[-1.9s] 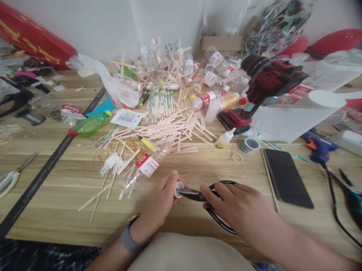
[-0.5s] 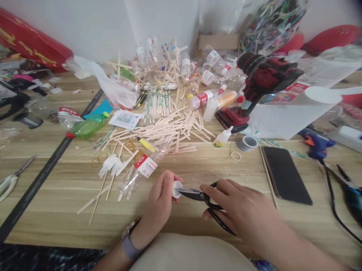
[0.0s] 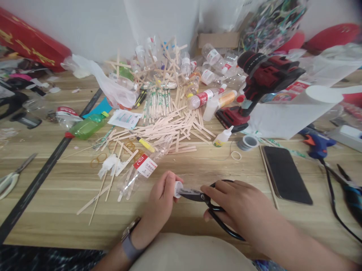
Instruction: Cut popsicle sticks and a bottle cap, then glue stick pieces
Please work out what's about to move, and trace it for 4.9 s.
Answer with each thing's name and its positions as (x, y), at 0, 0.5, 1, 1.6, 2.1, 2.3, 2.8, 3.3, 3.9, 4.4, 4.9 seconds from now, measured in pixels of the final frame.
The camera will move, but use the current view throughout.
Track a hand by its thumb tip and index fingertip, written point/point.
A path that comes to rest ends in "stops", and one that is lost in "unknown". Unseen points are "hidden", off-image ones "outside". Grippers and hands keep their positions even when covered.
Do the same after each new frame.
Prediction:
left hand: (172, 172)/(180, 186) (172, 172)/(180, 185) (172, 172)/(181, 185) (171, 172)/(180, 185) (171, 172)/(181, 185) (171, 172)/(181, 185) (170, 173)/(180, 185) (172, 174)/(180, 183) (177, 179)/(183, 178) (178, 183)/(184, 179) (178, 183)/(185, 180)
right hand: (206, 209)/(202, 191) (206, 209)/(204, 195) (205, 210)/(206, 199) (205, 213)/(202, 196) (203, 215)/(202, 199) (201, 219)/(201, 202) (200, 220)/(201, 205) (203, 215)/(204, 203) (208, 211)/(207, 196) (209, 208)/(209, 195) (208, 202)/(210, 193)

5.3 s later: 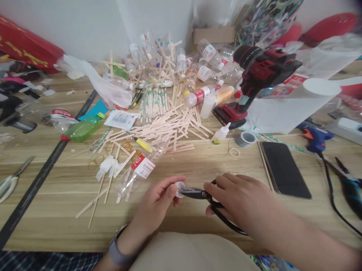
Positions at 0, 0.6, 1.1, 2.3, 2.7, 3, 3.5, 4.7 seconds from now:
left hand: (177, 183)/(184, 179) (177, 184)/(185, 180) (177, 187)/(181, 178) (180, 193)/(183, 179) stops
right hand: (206, 203)/(210, 193) (209, 209)/(209, 199) (206, 214)/(207, 196) (210, 205)/(209, 191) (211, 203)/(209, 191) (207, 200)/(210, 193) (209, 202)/(212, 198) (206, 204)/(210, 197)

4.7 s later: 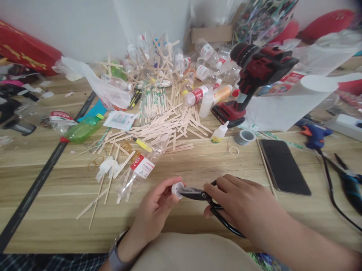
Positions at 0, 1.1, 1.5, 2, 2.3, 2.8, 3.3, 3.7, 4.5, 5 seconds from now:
black scissors: (209, 198) (206, 203) (207, 200) (208, 197) (208, 197) (206, 203) (206, 205) (204, 210) (205, 201) (204, 207)
right hand: (206, 203)/(210, 196) (200, 216)/(203, 203) (202, 215)/(205, 199) (205, 208)/(210, 195) (204, 209)/(209, 196) (201, 218)/(208, 202) (197, 216)/(206, 206) (193, 222)/(206, 220) (199, 214)/(205, 200) (193, 224)/(205, 215)

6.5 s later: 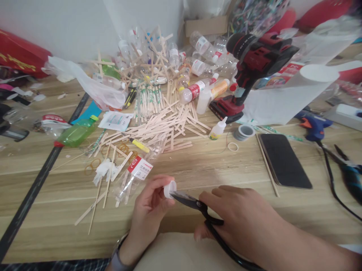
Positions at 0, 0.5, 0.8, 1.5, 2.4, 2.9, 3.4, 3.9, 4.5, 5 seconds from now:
black scissors: (204, 209) (205, 200) (204, 195) (202, 194) (210, 202) (205, 197) (203, 194) (202, 194) (202, 200) (206, 202)
left hand: (172, 198)/(168, 182) (166, 194)/(171, 179) (164, 190)/(174, 183) (167, 184)/(178, 191) (161, 186)/(173, 185) (163, 181)/(173, 184) (165, 181)/(176, 187) (168, 181)/(178, 188) (167, 183)/(177, 185) (165, 183)/(174, 184)
right hand: (194, 231)/(205, 212) (197, 214)/(207, 198) (198, 203)/(207, 193) (200, 196)/(204, 188) (202, 233)/(210, 215) (202, 205)/(207, 195) (201, 201)/(206, 193) (199, 201)/(204, 190) (197, 218)/(200, 201) (194, 222)/(205, 213)

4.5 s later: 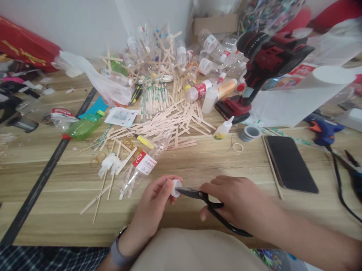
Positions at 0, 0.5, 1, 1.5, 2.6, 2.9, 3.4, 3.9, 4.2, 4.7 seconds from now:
left hand: (172, 179)/(180, 181) (169, 178)/(178, 180) (166, 173)/(176, 180) (167, 175)/(179, 185) (169, 176)/(180, 183) (167, 179)/(177, 181) (163, 177)/(174, 177) (166, 178)/(178, 182) (168, 178)/(179, 184) (167, 178)/(180, 186)
right hand: (199, 214)/(203, 199) (196, 217)/(208, 210) (202, 204)/(206, 193) (203, 203)/(206, 194) (200, 207)/(199, 198) (195, 213)/(200, 205) (203, 208)/(206, 193) (203, 199)/(206, 191) stops

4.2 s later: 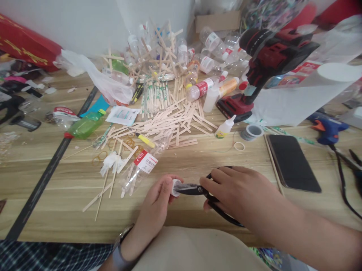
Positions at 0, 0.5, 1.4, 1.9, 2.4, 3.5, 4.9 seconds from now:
left hand: (169, 176)/(180, 183) (169, 176)/(181, 184) (168, 177)/(180, 182) (169, 177)/(179, 182) (169, 177)/(180, 183) (169, 178)/(180, 183) (173, 175)/(176, 193)
right hand: (203, 196)/(208, 190) (203, 197)/(208, 192) (208, 201)/(208, 191) (207, 200)/(207, 192) (207, 200)/(207, 192) (203, 202)/(202, 193) (210, 192)/(205, 190)

